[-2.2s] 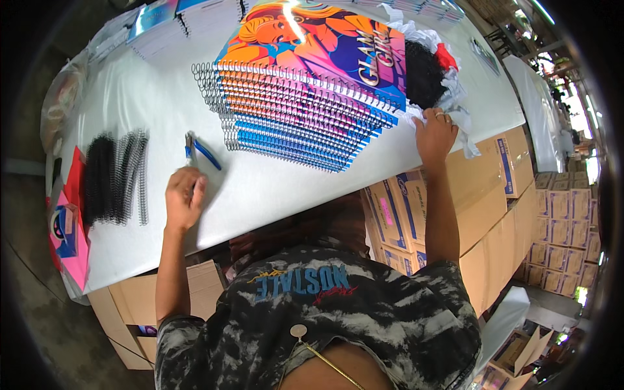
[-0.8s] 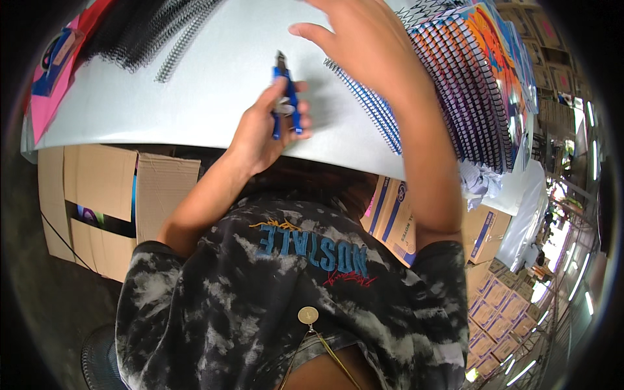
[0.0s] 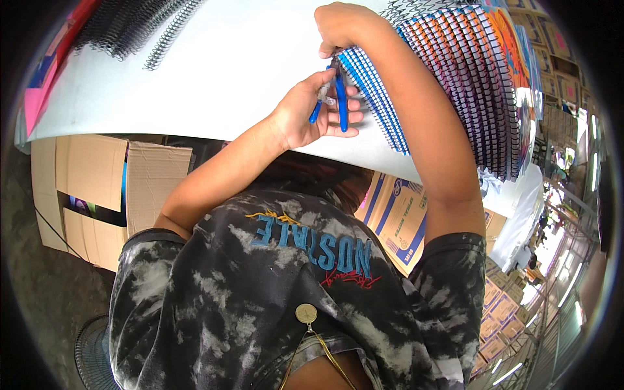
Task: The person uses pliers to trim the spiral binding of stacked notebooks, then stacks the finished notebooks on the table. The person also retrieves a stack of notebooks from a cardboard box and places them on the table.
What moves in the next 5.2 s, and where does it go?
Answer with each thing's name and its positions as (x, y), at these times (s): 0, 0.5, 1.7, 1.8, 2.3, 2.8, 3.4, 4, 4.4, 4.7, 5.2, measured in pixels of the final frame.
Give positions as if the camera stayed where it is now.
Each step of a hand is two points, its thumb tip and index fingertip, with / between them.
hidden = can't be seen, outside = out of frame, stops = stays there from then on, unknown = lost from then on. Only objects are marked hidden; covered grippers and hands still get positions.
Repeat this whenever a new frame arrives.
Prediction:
blue-handled cutting pliers: (333, 94) (331, 102) (339, 92) (339, 95) (345, 92) (347, 89) (353, 84) (368, 85) (371, 83) (375, 88) (377, 82)
bunch of black spiral wire offcuts: hidden hidden hidden hidden hidden hidden hidden (389, 24) (392, 21) (399, 19) (404, 14)
left hand: (328, 69)/(359, 93) (334, 78)/(353, 106) (338, 69)/(354, 100) (337, 73)/(352, 105) (344, 62)/(365, 97) (349, 62)/(366, 94) (354, 60)/(370, 91) (370, 52)/(390, 88) (374, 51)/(390, 90) (380, 56)/(395, 94) (380, 48)/(400, 88)
right hand: (329, 52)/(335, 38) (331, 47)/(331, 41) (352, 48)/(353, 41) (354, 45)/(355, 39) (356, 40)/(353, 39) (360, 40)/(355, 40) (360, 38)/(359, 38) (376, 35)/(378, 30) (379, 28)/(380, 26) (391, 29)/(391, 28) (391, 22)/(393, 23)

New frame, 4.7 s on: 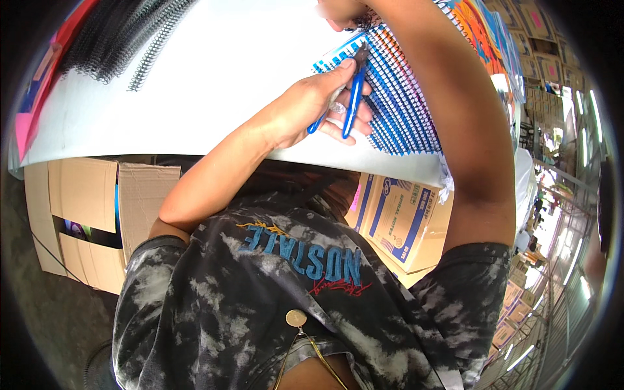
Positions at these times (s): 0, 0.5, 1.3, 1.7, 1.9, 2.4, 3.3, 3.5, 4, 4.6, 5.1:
blue-handled cutting pliers: (349, 90) (350, 84) (359, 84) (361, 80) (363, 74) (351, 73) (359, 58) (357, 65) (354, 59) (352, 58) (360, 53)
bunch of black spiral wire offcuts: (367, 19) (371, 13) (383, 8) (383, 13) outside (358, 7) (349, 2) (351, 1) outside outside outside
left hand: (349, 58)/(369, 93) (348, 50)/(373, 86) (359, 49)/(380, 90) (354, 47)/(379, 85) (358, 37)/(387, 75) (343, 32)/(374, 76) (356, 17)/(386, 61) (351, 26)/(384, 70) (349, 21)/(381, 67) (346, 21)/(369, 67) (347, 9)/(385, 59)
right hand: (360, 30)/(360, 29) (359, 23)/(361, 23) (382, 17)/(382, 12) (379, 12)/(377, 3) (365, 10)/(369, 4) outside outside outside outside outside outside

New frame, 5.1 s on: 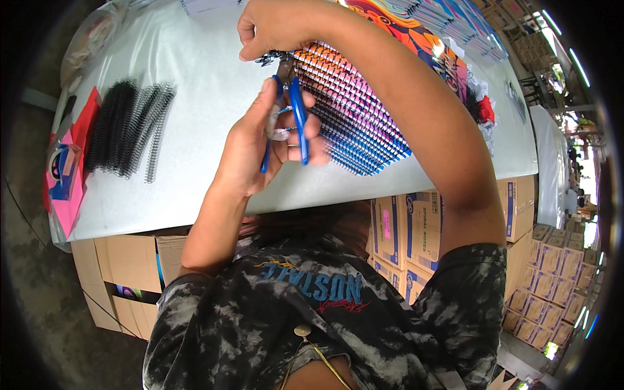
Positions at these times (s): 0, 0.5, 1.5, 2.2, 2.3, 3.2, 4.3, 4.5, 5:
blue-handled cutting pliers: (286, 107) (286, 99) (241, 140) (222, 141) (220, 142) (281, 110) (274, 102) (276, 99) (274, 107)
bunch of black spiral wire offcuts: (270, 58) (262, 48) hidden hidden hidden hidden hidden hidden hidden
left hand: (259, 78)/(310, 100) (259, 67)/(314, 88) (227, 129)/(250, 133) (210, 129)/(235, 129) (206, 130)/(230, 128) (240, 80)/(320, 95) (250, 76)/(291, 108) (261, 83)/(293, 102) (259, 93)/(291, 107)
right hand: (250, 55)/(253, 47) (240, 43)/(250, 39) unknown

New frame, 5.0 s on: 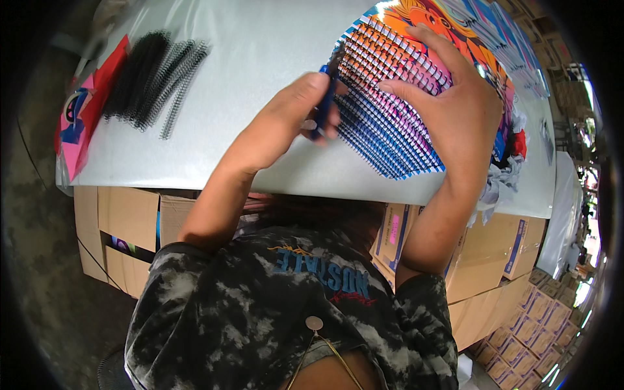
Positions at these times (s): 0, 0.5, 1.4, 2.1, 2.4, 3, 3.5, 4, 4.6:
blue-handled cutting pliers: (328, 88) (314, 101) (312, 106) (319, 104) (317, 95) (311, 115) (310, 118) (320, 99) (314, 109)
left hand: (318, 69)/(342, 92) (301, 68)/(352, 100) (300, 74)/(346, 105) (316, 92)/(336, 111) (322, 99)/(317, 103) (297, 83)/(345, 114) (299, 87)/(343, 115) (320, 106)/(329, 122) (315, 112)/(321, 126)
right hand: (392, 79)/(414, 36) (389, 85)/(409, 20) (392, 96)/(409, 24) (391, 94)/(403, 23) (392, 94)/(402, 23) (391, 93)/(403, 23) (400, 98)/(415, 24) stops

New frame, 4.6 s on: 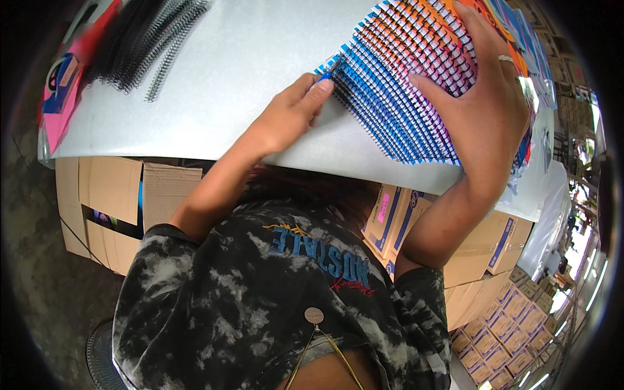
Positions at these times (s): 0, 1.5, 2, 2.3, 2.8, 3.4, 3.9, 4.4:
blue-handled cutting pliers: (326, 76) (310, 106) (308, 107) (317, 84) (310, 90) (294, 105) (302, 106) (302, 85)
left hand: (328, 80)/(330, 95) (306, 77)/(340, 109) (302, 81)/(333, 108) (316, 90)/(304, 106) (314, 93)/(295, 103) (285, 77)/(319, 107) (301, 79)/(306, 110) (304, 91)/(282, 99)
right hand: (427, 81)/(471, 14) (430, 82)/(469, 14) (432, 86)/(470, 17) (430, 81)/(468, 13) (436, 69)/(497, 18) (376, 139)/(438, 135) (374, 140)/(433, 136) (385, 144)/(436, 141)

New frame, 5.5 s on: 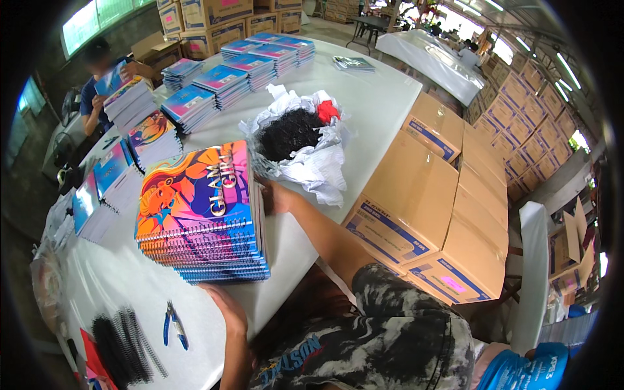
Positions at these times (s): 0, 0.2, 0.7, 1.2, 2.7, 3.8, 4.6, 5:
stack of Glam Girl spiral notebooks: (203, 213) (210, 209) (207, 210) (217, 216) (200, 216) (207, 234) (190, 247) (195, 245)
left hand: (205, 290)/(202, 276) (173, 262)/(189, 243) (161, 253)/(179, 240) (188, 253)/(203, 241) (224, 284)/(216, 284) (160, 278)/(186, 262) (144, 258)/(169, 266) (139, 236)/(140, 236)
right hand: (256, 173)/(238, 194) (271, 200)/(253, 210) (251, 226)/(246, 202) (264, 223)/(260, 194) (225, 171)/(213, 186) (279, 260)/(278, 241) (269, 235)/(279, 200) (261, 213)/(255, 178)

